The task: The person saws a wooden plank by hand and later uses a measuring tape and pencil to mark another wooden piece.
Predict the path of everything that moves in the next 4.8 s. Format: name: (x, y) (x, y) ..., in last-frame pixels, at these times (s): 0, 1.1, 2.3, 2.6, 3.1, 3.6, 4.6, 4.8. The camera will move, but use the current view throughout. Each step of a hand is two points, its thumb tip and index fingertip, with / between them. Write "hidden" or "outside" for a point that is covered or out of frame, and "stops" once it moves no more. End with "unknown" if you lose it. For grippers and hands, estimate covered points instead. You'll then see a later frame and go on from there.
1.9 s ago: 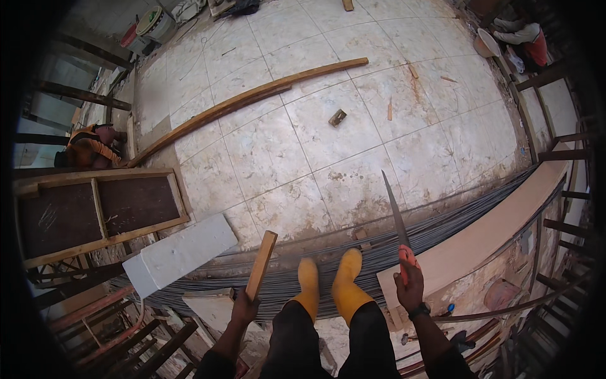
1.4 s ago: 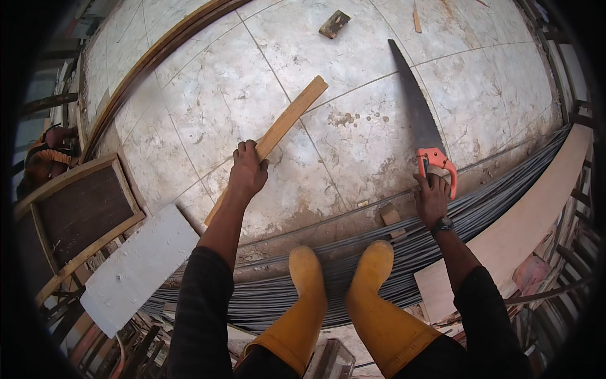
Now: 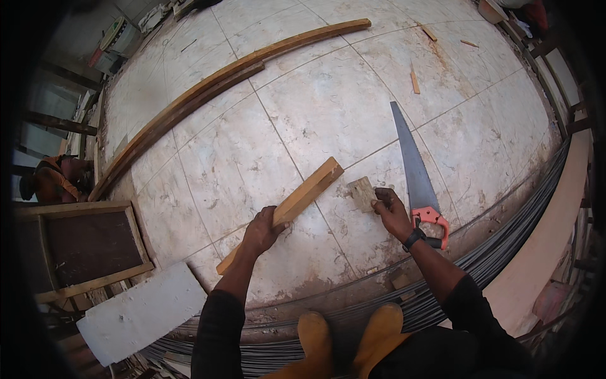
short wooden plank: (281, 214) (301, 208) (300, 208) (300, 207) (300, 207) (298, 204) (301, 191) (302, 192)
hand saw with orange handle: (418, 180) (418, 180) (427, 190) (421, 192) (427, 190) (440, 204) (402, 223) (402, 225)
small weathered wooden block: (364, 194) (336, 204) stops
left hand: (286, 223)/(276, 208) (306, 223)/(296, 203) (323, 209)/(311, 194) (321, 208)/(310, 192) (319, 210)/(307, 194) (321, 205)/(307, 184) (331, 170)/(310, 175) (342, 163)/(320, 167)
right hand: (373, 203)/(375, 190) (396, 236)/(406, 224) (428, 240)/(434, 238) (421, 246)/(424, 247) (430, 240)/(430, 240) (453, 282)/(453, 280) (417, 291)/(425, 282) (416, 290)/(425, 286)

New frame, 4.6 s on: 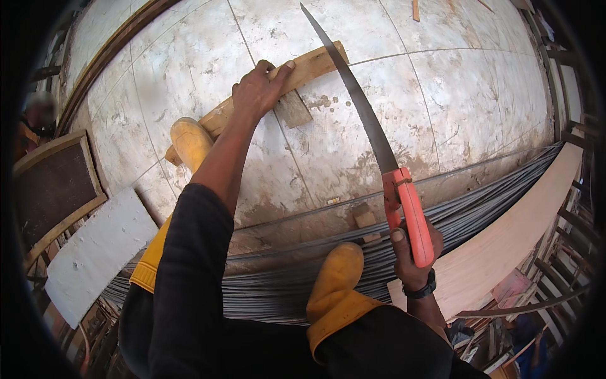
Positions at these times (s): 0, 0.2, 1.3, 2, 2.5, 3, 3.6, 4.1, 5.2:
short wooden plank: (254, 93) (255, 94) (256, 94) (267, 90) (277, 116) (260, 91) (257, 90) (259, 87) (254, 90)
hand saw with orange handle: (377, 140) (376, 142) (377, 157) (391, 147) (415, 135) (407, 139) (382, 149) (368, 162) (365, 175)
left hand: (293, 68)/(268, 77) (307, 62)/(281, 68) (316, 67)/(287, 62) (314, 74)/(292, 65) (308, 128)/(307, 90) (315, 83)/(290, 65) (319, 63)/(288, 74) (316, 64)/(286, 76) (311, 64)/(291, 71)
right hand: (387, 233)/(398, 222) (387, 231)/(397, 227) (384, 242)/(392, 234) (392, 236)/(401, 229) (403, 225)/(416, 214) (397, 227)/(408, 219) (382, 225)/(392, 220) (370, 249)/(380, 242) (371, 254)/(379, 250)

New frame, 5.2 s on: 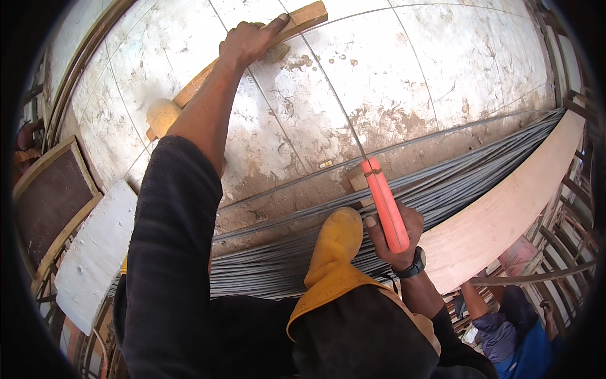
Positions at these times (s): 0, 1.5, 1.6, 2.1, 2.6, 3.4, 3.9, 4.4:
hand saw with orange handle: (352, 130) (352, 125) (334, 92) (328, 85) (329, 70) (351, 100) (368, 124) (344, 97)
left hand: (287, 24)/(269, 35) (286, 24)/(269, 39) (291, 23)/(273, 38) (293, 22)/(272, 37) (277, 48)/(244, 42) (277, 48)/(246, 39) (278, 48)/(248, 39) (277, 54)/(252, 40)
right hand: (367, 218)/(376, 213) (374, 216)/(375, 213) (355, 169)/(353, 167) (346, 154)/(347, 155) (347, 140)/(347, 141) (376, 189)/(375, 184) (387, 213)/(384, 206) (367, 184)/(364, 178)

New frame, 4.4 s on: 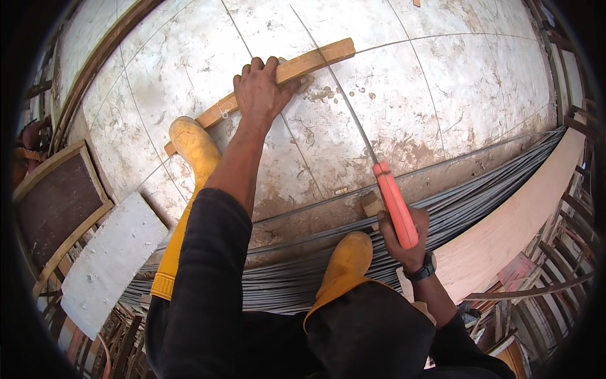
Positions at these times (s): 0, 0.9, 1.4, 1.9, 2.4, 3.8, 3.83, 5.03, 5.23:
short wooden plank: (258, 87) (253, 85) (251, 86) (251, 89) (248, 91) (244, 89) (246, 87) stops
hand saw with orange handle: (364, 135) (363, 114) (346, 79) (345, 88) (365, 133) (370, 128) (357, 105) (409, 95) (402, 108)
left hand: (298, 83)/(273, 67) (306, 74)/(274, 55) (303, 70)/(275, 51) (302, 74)/(274, 55) (299, 77)/(269, 61) (302, 75)/(270, 56) (304, 73)/(272, 53) (301, 72)/(264, 52) (298, 72)/(260, 52)
right hand: (381, 216)/(379, 211) (380, 186)/(383, 188) (363, 139)/(370, 150) (365, 155)/(374, 164) (383, 209)/(386, 209) (392, 204)/(396, 206) (383, 178)/(389, 183) (409, 193)/(413, 184) (409, 201)/(412, 191)

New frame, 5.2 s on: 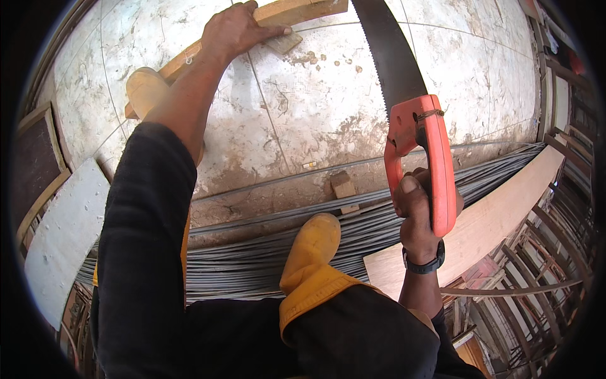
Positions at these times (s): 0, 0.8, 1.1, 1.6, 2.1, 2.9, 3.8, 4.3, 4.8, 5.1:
short wooden plank: (227, 38) (229, 36) (231, 33) (230, 35) (226, 44) (236, 37) (229, 58) (231, 51) stops
hand saw with orange handle: (401, 81) (376, 130) (351, 57) (338, 34) (339, 73) (349, 75) (340, 83) (378, 119) (408, 135) (379, 137)
left hand: (286, 33)/(248, 8) (286, 31)/(250, 9) (287, 30)/(250, 4) (293, 35)/(258, 10) (288, 42)/(259, 24) (290, 31)/(264, 12) (287, 51)/(255, 41) (290, 51)/(257, 33) (286, 50)/(258, 35) (286, 52)/(257, 39)
right hand: (397, 183)/(401, 173) (386, 225)/(390, 228) (358, 149)/(361, 154) (349, 116)/(356, 131) (352, 149)/(356, 158) (348, 145)/(356, 153) (346, 160)/(351, 167) (384, 211)/(391, 207) (396, 245)/(402, 246) (383, 236)/(390, 236)

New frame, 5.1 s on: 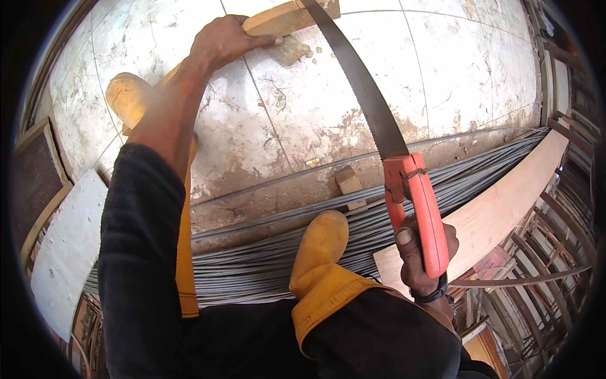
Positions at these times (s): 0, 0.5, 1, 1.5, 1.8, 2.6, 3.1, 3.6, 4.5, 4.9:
hand saw with orange handle: (383, 126) (373, 132) (383, 125) (364, 121) (370, 119) (464, 114) (413, 112) (364, 111) (350, 122) (366, 143)
left hand: (280, 46)/(250, 36) (282, 44)/(252, 36) (283, 42)/(249, 33) (285, 41)/(246, 35) (287, 41)/(253, 36) (279, 39)/(249, 43) (280, 45)/(247, 50) (284, 46)/(246, 29) (280, 48)/(245, 38) (282, 43)/(251, 36)
right hand: (393, 233)/(401, 231) (382, 239)/(390, 237) (396, 239)/(404, 230) (391, 248)/(400, 242) (394, 233)/(398, 229) (439, 245)/(436, 245) (408, 220)/(407, 224) (368, 209)/(376, 206) (360, 223)/(370, 226) (374, 224)/(383, 230)

